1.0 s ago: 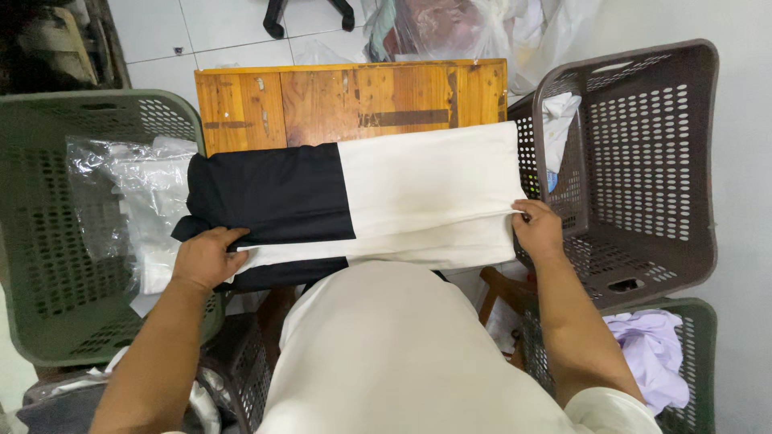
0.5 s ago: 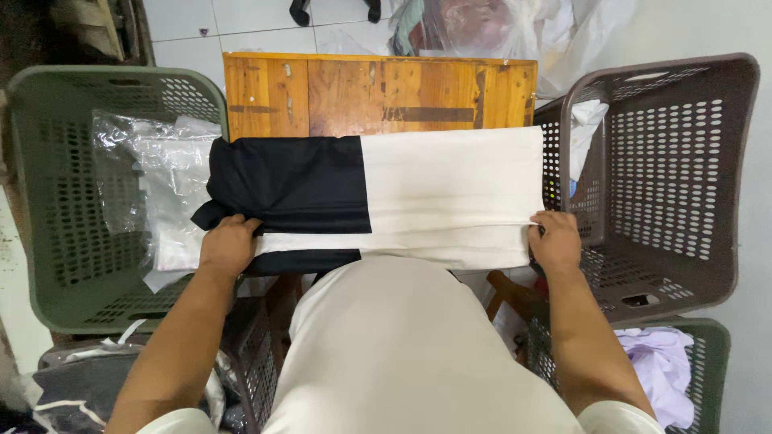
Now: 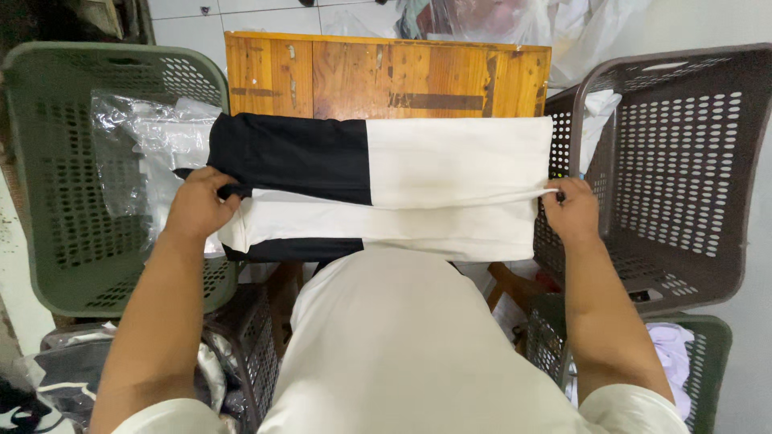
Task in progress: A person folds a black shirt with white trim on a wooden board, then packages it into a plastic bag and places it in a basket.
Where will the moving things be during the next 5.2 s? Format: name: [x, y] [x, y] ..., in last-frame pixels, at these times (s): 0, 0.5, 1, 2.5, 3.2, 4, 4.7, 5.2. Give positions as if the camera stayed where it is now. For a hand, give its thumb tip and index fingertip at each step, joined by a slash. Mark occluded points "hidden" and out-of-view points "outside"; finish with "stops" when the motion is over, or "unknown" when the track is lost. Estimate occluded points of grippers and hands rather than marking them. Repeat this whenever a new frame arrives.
black and white shirt: [376, 189] [388, 186] [379, 184] [340, 191] [309, 195] [342, 177] [351, 181] [344, 183]
left hand: [237, 197]/[237, 186] [254, 151]/[236, 134] [229, 166]/[222, 163] [223, 184]/[219, 180] [107, 159]/[106, 155] [167, 162]/[156, 155] [158, 180]/[142, 171] [241, 149]/[243, 144]
right hand: [551, 193]/[549, 190] [524, 170]/[532, 141] [457, 183]/[464, 172] [250, 195]/[251, 190] [255, 138]/[264, 128] [288, 162]/[291, 162] [299, 182]/[301, 176] [304, 149]/[300, 141]

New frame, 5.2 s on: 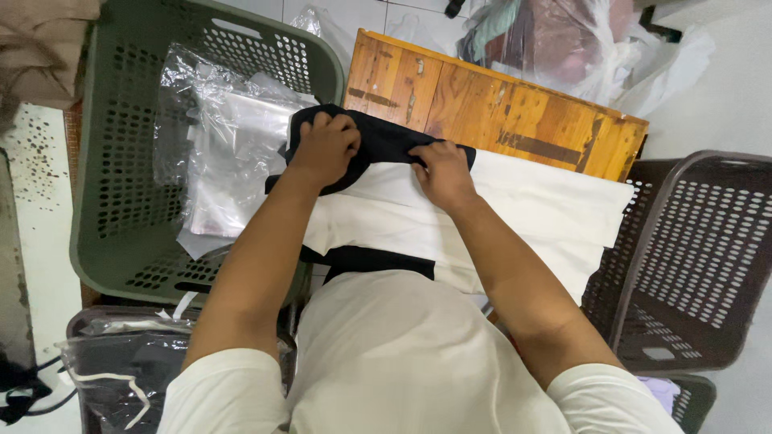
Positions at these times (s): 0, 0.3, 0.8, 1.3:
black and white shirt: [452, 211] [455, 213] [455, 215] [482, 216]
left hand: [351, 153]/[355, 149] [346, 133]/[345, 126] [419, 240]/[427, 211] [466, 238]/[465, 205]
right hand: [415, 167]/[414, 158] [450, 209]/[454, 195] [525, 254]/[540, 235] [565, 243]/[582, 223]

